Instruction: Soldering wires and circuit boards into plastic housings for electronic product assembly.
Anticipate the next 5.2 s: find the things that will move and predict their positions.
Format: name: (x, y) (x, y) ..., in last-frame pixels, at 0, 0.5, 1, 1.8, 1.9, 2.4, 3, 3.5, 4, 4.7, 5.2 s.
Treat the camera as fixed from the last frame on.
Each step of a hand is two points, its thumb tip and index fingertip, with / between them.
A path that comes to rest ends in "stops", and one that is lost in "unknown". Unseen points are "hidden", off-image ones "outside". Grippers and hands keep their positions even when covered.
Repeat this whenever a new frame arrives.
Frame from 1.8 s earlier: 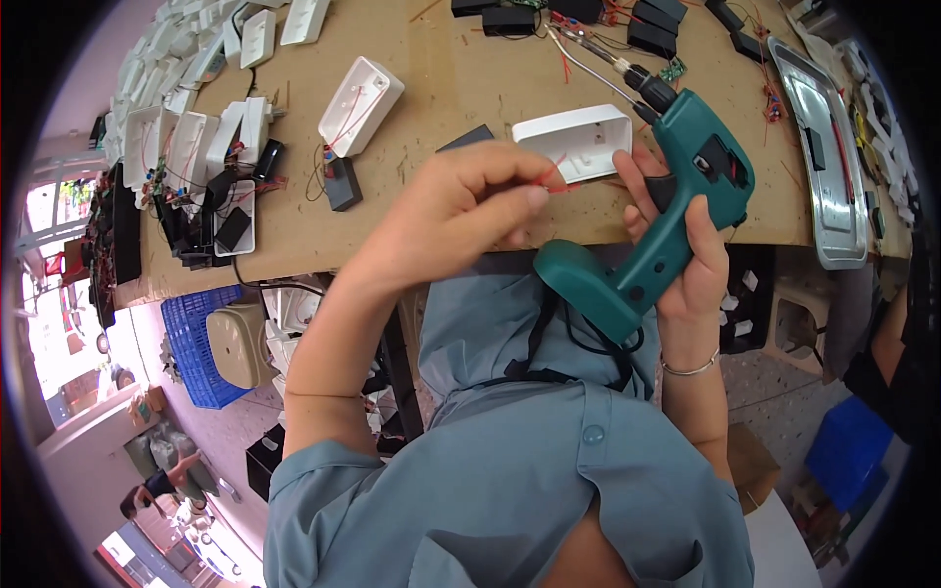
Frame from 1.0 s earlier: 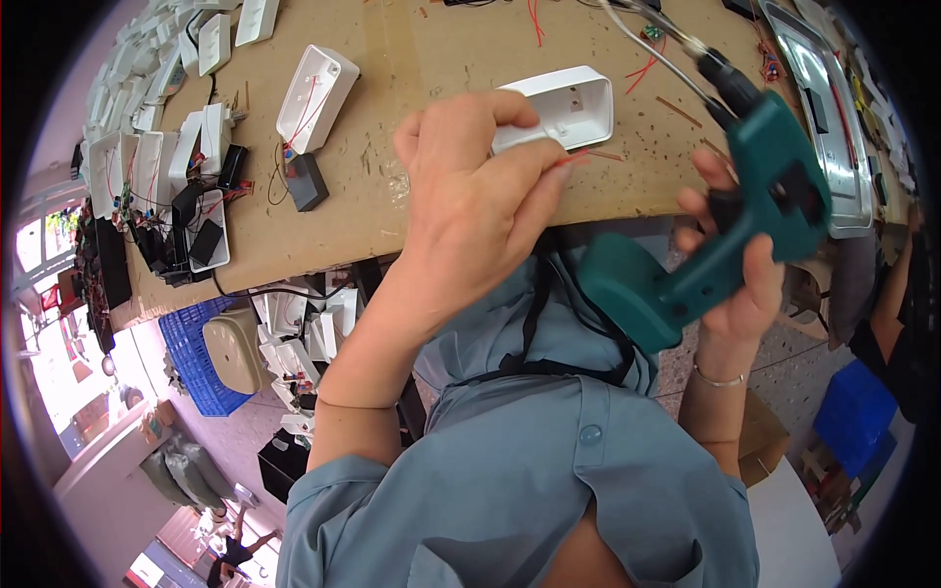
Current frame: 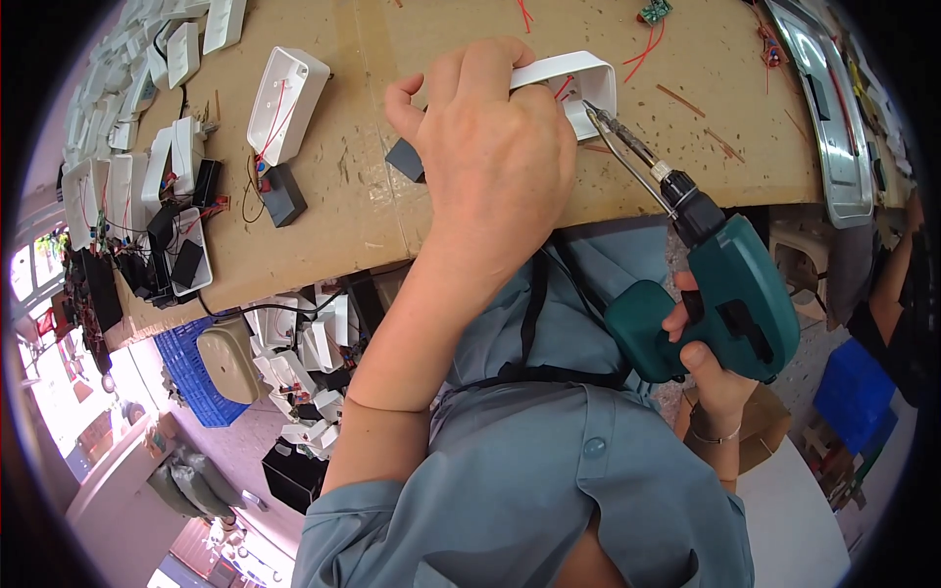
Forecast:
green soldering gun: (732, 291) (732, 276) (732, 272) (737, 275) (737, 276) (733, 280) (789, 296) (738, 164) (725, 147) (790, 296) (743, 299)
left hand: (549, 106)/(534, 103) (549, 106)/(538, 104) (551, 103)/(540, 101) (551, 105)/(540, 100) (551, 105)/(540, 100) (554, 105)/(543, 101) (569, 118)/(557, 108) (584, 169)/(591, 150) (584, 158)/(595, 144) (550, 107)/(543, 103) (550, 106)/(541, 106)
right hand: (689, 348)/(701, 264) (679, 331)/(703, 251) (679, 321)/(702, 261) (679, 332)/(709, 262) (678, 335)/(707, 264) (675, 339)/(705, 266) (745, 350)/(761, 249) (780, 210)/(676, 118) (760, 185)/(664, 114) (765, 363)/(754, 249) (698, 355)/(713, 267)

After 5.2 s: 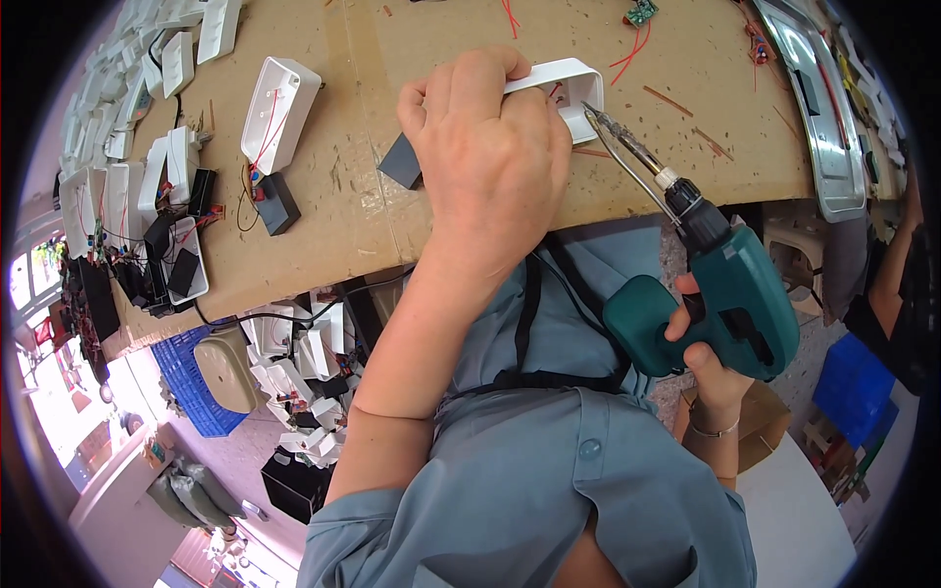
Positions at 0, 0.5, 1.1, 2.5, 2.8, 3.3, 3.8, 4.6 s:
green soldering gun: (735, 297) (726, 272) (726, 265) (738, 260) (739, 261) (742, 269) (734, 264) (762, 306)
right hand: (691, 354)/(705, 266) (674, 324)/(690, 246) (671, 320)/(694, 243) (679, 321)/(706, 264) (679, 323)/(710, 266) (681, 329)/(719, 250) (673, 321)/(701, 272) (705, 360)/(732, 269)

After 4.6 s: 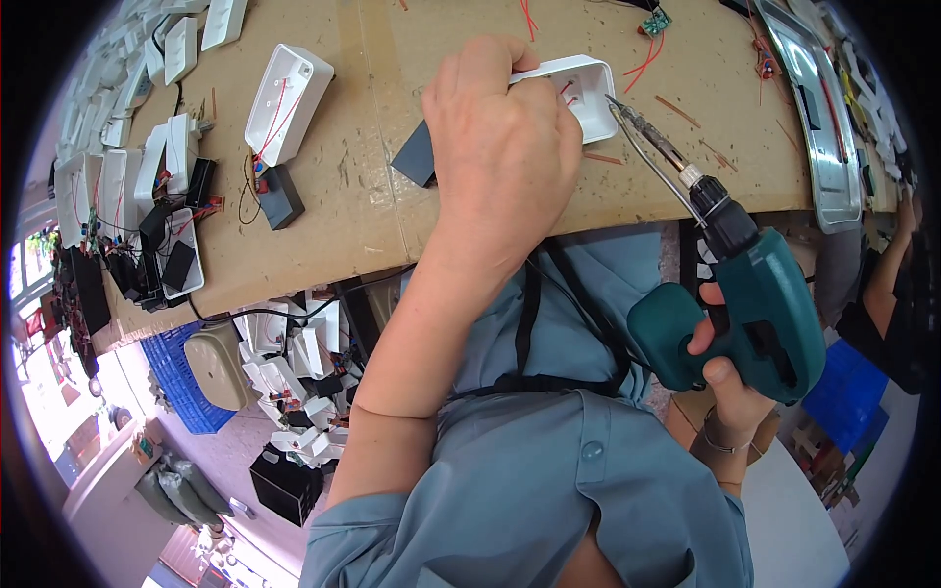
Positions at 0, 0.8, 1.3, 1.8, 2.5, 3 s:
green soldering gun: (762, 312) (784, 309) (783, 280) (786, 284) (781, 284) (747, 206)
white plastic housing with wired black battery box: (563, 98) (506, 52) (51, 299) (107, 160) (76, 199) (76, 199)
white plastic housing with wired black battery box: (288, 103) (288, 103) (288, 103) (288, 103) (296, 99) (521, 135)
left hand: (550, 103)/(546, 96) (455, 123)/(389, 51) (46, 342)/(45, 305) (80, 214)/(86, 213) (278, 115)/(268, 96) (472, 129)/(479, 97)
right hand: (708, 363)/(733, 276) (748, 351)/(770, 269) (752, 314)/(766, 238) (749, 322)/(764, 239) (746, 338)/(764, 229) (743, 271)/(700, 161)

